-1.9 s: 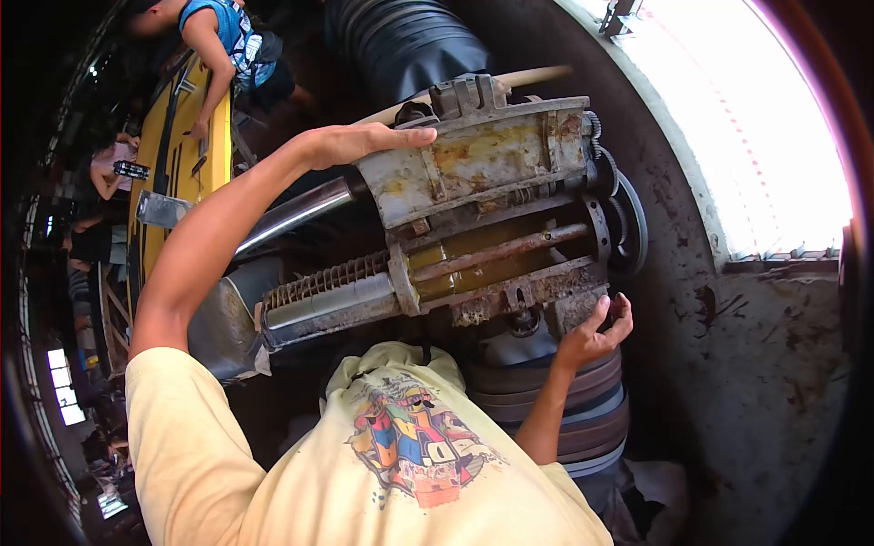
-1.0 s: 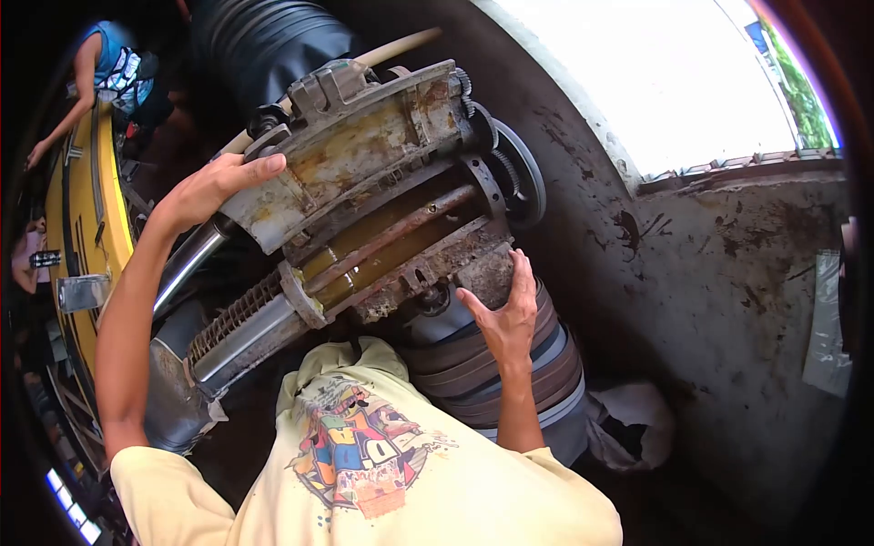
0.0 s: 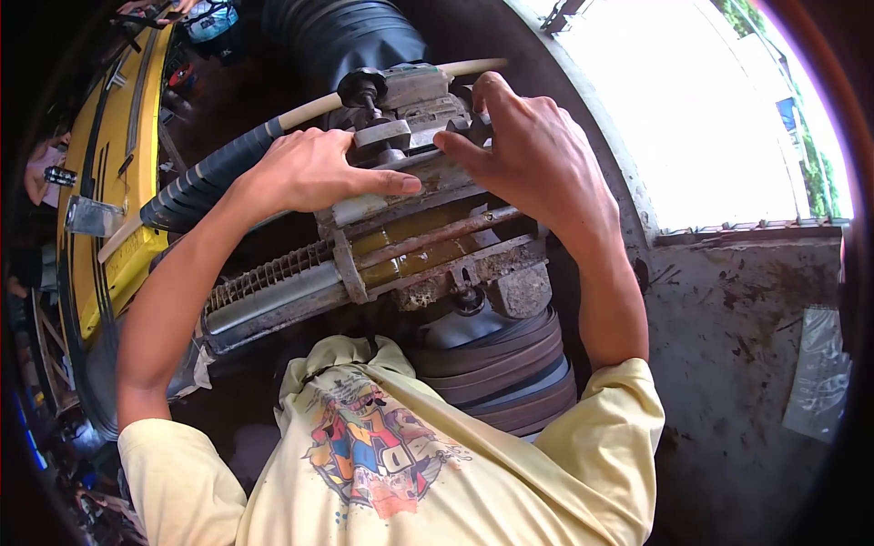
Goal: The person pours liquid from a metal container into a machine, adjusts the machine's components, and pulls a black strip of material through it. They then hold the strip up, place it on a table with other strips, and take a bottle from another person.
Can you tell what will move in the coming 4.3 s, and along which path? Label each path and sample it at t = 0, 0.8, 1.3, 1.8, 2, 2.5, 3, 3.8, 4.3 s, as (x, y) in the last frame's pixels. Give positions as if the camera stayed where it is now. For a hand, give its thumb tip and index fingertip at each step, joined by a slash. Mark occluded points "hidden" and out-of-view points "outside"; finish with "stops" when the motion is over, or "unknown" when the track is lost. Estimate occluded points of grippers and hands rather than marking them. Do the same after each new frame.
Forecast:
hinged metal machine cover with roller: (417, 161) (441, 189) (439, 191) (424, 190) (426, 189) (431, 204) (426, 195) (430, 201) (427, 206)
left hand: (405, 193)/(341, 165) (425, 259)/(351, 162) (425, 263)/(352, 157) (401, 254)/(350, 175) (376, 254)/(363, 167) (380, 276)/(364, 187) (377, 251)/(364, 161) (382, 267)/(358, 182) (376, 255)/(356, 180)
right hand: (447, 136)/(491, 109) (479, 216)/(494, 173) (475, 216)/(490, 173) (477, 222)/(493, 181) (476, 224)/(492, 187) (478, 254)/(492, 213) (476, 218)/(491, 175) (481, 245)/(492, 200) (479, 250)/(493, 206)

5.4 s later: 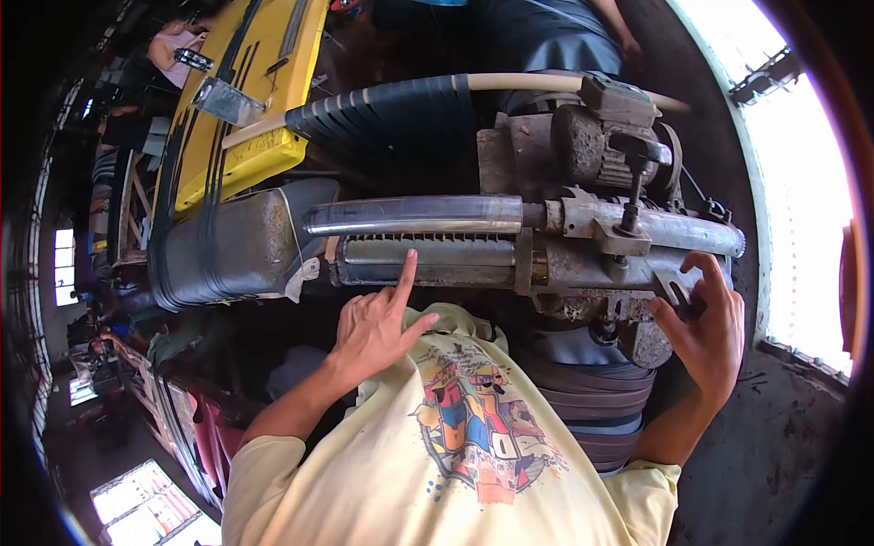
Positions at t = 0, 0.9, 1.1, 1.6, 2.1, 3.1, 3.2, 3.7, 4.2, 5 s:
left hand: (431, 320)/(408, 250) (405, 304)/(366, 246) (414, 307)/(375, 246) (464, 318)/(438, 250) (428, 305)/(397, 252) (400, 294)/(371, 252) (405, 295)/(376, 253) (406, 296)/(381, 256) (273, 284)/(312, 263) (289, 245)/(315, 238)

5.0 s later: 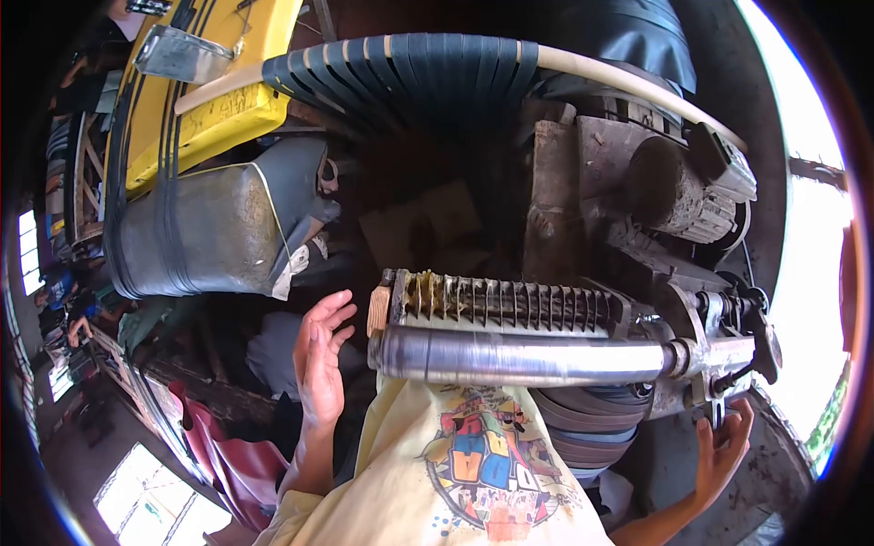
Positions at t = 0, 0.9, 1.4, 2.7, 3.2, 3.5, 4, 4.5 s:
hinged metal machine cover with roller: (710, 355) (702, 370) (698, 374) (692, 365) (685, 356) stops
left hand: (313, 329)/(340, 297) (336, 309)/(368, 271) (324, 316)/(360, 271) (300, 329)/(334, 287) (274, 351)/(293, 300) (306, 348)/(312, 285) unknown
right hand: (707, 419)/(736, 400) (687, 427)/(723, 406) (678, 423)/(709, 404) (652, 396)/(687, 383) (660, 387)/(689, 371) (623, 400)/(660, 398) (664, 408)/(687, 384) (670, 389)/(685, 376)

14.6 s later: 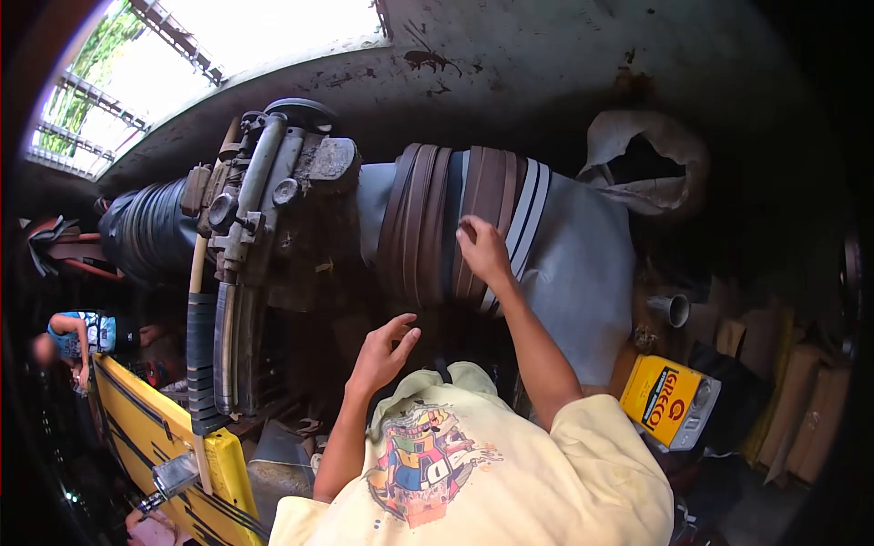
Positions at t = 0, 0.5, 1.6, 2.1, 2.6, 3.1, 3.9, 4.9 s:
long black strip: (452, 218) (452, 218) (447, 219) (408, 255) (447, 318) (379, 377) (312, 347) (318, 374)
left hand: (415, 335)/(410, 320) (368, 369)/(363, 359) (339, 382)/(337, 373) (451, 295)/(428, 255) (415, 397)/(412, 402) outside/(274, 535) (321, 410)/(320, 405) (223, 227)/(208, 204)
right hand: (461, 229)/(463, 220) (448, 166)/(454, 146) (457, 180)/(461, 139) (438, 271)/(429, 205) (511, 173)/(497, 169) (552, 78)/(531, 60) (302, 366)/(301, 366) (331, 377)/(325, 365)

